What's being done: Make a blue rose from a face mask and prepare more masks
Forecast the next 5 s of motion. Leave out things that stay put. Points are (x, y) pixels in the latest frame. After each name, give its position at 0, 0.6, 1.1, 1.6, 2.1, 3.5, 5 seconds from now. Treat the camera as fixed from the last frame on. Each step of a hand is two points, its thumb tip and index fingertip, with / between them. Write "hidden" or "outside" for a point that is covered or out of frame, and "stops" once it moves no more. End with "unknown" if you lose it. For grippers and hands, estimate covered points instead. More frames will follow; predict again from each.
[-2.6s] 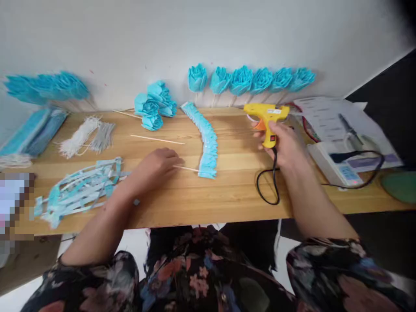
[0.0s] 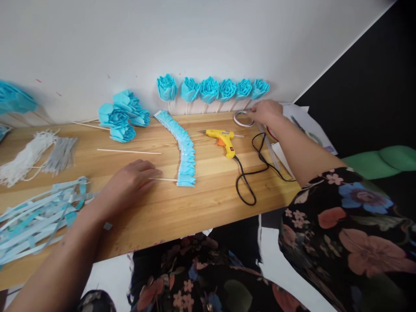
yellow hot glue gun: (224, 140) (224, 140) (224, 140) (224, 140) (221, 138) (218, 133) (213, 149)
left hand: (155, 178)/(161, 178) (155, 179)/(160, 179) (156, 178)/(160, 179) (155, 178)/(159, 179) (156, 180)/(159, 179) (153, 174)/(158, 179) (149, 174)/(150, 179)
right hand: (243, 114)/(252, 114) (238, 123)/(238, 122) (237, 126)/(237, 126) (232, 134)/(242, 141) (226, 146)/(230, 144) (216, 132)/(214, 137) (212, 163)/(208, 159)

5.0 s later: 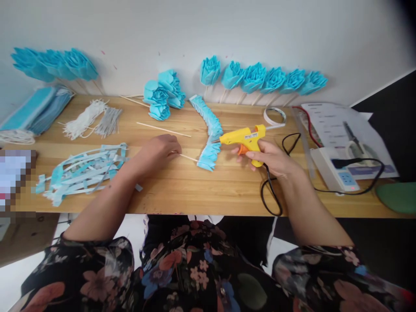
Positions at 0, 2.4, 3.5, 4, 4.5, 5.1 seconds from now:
yellow hot glue gun: (247, 140) (245, 148) (241, 148) (249, 141) (253, 138) (254, 137)
left hand: (179, 152)/(178, 158) (179, 151)/(177, 158) (179, 152)/(177, 159) (176, 153)/(177, 156) (175, 152)/(177, 155) (173, 158)/(175, 162)
right hand: (244, 153)/(238, 149) (242, 158)/(241, 160) (240, 158)/(242, 163) (251, 152)/(243, 153) (258, 147)/(249, 150) (261, 144)/(247, 149)

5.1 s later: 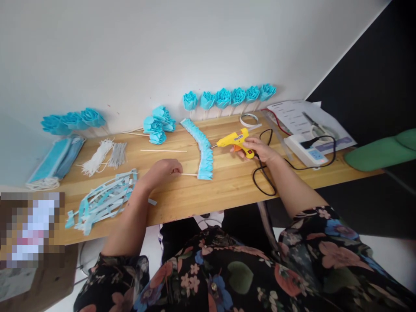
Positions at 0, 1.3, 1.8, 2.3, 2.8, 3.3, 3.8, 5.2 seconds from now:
yellow hot glue gun: (237, 140) (237, 137) (237, 138) (237, 137) (236, 139) (232, 140) (231, 143) (226, 156)
left hand: (177, 172)/(179, 175) (181, 127)/(181, 125) (184, 124)/(187, 124) (192, 121)/(194, 114) (183, 137)/(185, 135) (182, 176)/(186, 172) (188, 174)/(188, 171) (187, 170)/(189, 176)
right hand: (241, 144)/(234, 151) (241, 140)/(235, 148) (241, 140)/(234, 148) (242, 140)/(235, 148) (241, 142)/(236, 149) (236, 148)/(231, 148) (236, 149)/(231, 155) (230, 162)/(226, 164)

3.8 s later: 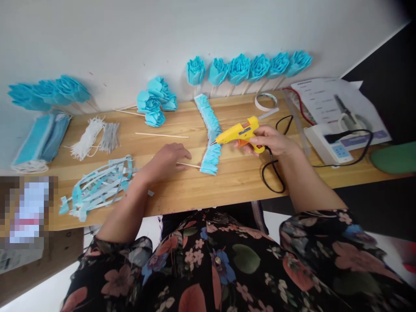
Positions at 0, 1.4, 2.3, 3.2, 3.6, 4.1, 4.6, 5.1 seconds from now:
yellow hot glue gun: (242, 133) (234, 147) (236, 150) (244, 137) (236, 145) (241, 144) (244, 138) (243, 138)
right hand: (248, 142)/(240, 146) (238, 155)/(232, 156) (241, 158)/(234, 157) (249, 145)/(244, 147) (243, 151)/(235, 152) (245, 150)/(238, 149) (250, 145)/(242, 145) (249, 146)/(241, 147)

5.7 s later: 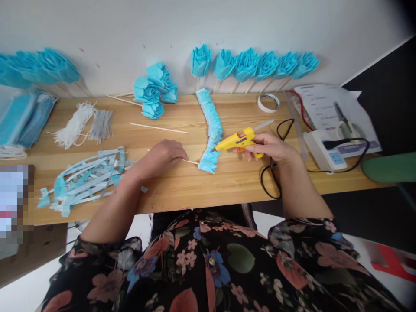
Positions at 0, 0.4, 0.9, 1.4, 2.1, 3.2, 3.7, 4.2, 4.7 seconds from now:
yellow hot glue gun: (240, 140) (244, 141) (239, 144) (236, 147) (246, 138) (241, 136) (244, 135) (252, 128) (252, 125)
right hand: (245, 150)/(239, 148) (251, 150)/(242, 149) (247, 154)/(239, 152) (242, 156)/(233, 154) (250, 146)/(240, 146) (246, 145)/(240, 144) (248, 142)/(242, 144) (255, 132)/(247, 136) (253, 130)/(247, 133)

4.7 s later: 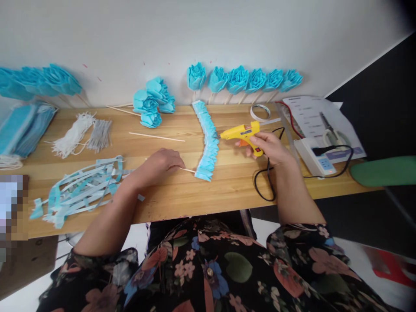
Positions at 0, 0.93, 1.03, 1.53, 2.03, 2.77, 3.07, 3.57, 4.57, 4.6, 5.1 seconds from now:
yellow hot glue gun: (245, 133) (249, 127) (249, 126) (253, 123) (256, 124) (248, 131) (254, 131) stops
left hand: (183, 165)/(184, 171) (183, 165)/(184, 171) (183, 165)/(184, 171) (181, 159)/(185, 164) (179, 159)/(184, 161) (180, 160)/(179, 165) stops
right hand: (246, 138)/(240, 141) (249, 131)/(243, 132) (250, 130)/(244, 132) (251, 131)/(246, 130) (255, 124)/(251, 134) (237, 132)/(235, 135) (224, 137)/(224, 144) (223, 143)/(223, 150) (220, 147)/(217, 150) stops

